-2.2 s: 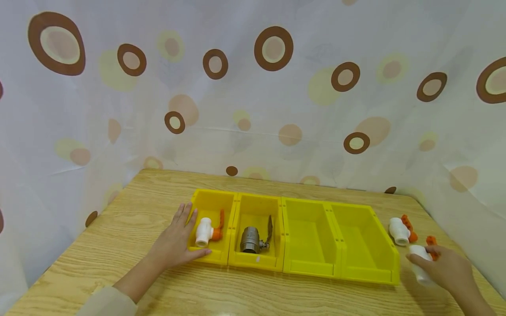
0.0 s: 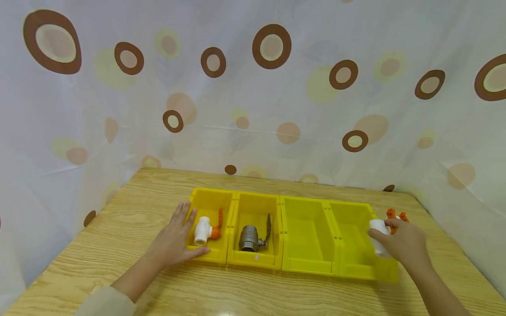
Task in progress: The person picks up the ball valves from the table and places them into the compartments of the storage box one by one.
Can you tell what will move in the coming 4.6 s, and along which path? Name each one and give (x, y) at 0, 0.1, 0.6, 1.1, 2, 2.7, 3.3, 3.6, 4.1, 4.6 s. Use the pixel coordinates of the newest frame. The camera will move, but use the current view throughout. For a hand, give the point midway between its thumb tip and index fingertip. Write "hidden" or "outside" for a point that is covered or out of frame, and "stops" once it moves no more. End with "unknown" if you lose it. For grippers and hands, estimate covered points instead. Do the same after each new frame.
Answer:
white ball valve with orange handle: (382, 236) (379, 235) (369, 234) (362, 233) (341, 228) (320, 226) (308, 227) (305, 229) (305, 232) (300, 237)
right hand: (378, 223) (375, 222) (365, 221) (359, 221) (338, 216) (318, 215) (306, 218) (304, 219) (303, 222) (300, 228)

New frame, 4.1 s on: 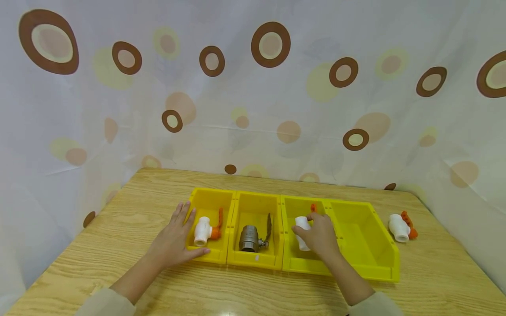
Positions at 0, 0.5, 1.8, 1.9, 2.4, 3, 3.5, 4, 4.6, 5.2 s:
right hand: (303, 222) (300, 227) (301, 230) (301, 230) (303, 223) (326, 208) (349, 207) (379, 205) (397, 209) (396, 218)

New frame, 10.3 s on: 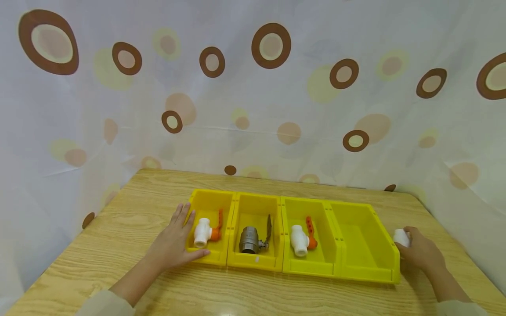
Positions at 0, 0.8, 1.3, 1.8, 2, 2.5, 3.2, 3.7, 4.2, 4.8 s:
white ball valve with orange handle: (404, 234) (409, 229) (407, 222) (400, 218) (397, 216) (385, 217) (366, 222) (360, 226) (357, 232) (354, 236)

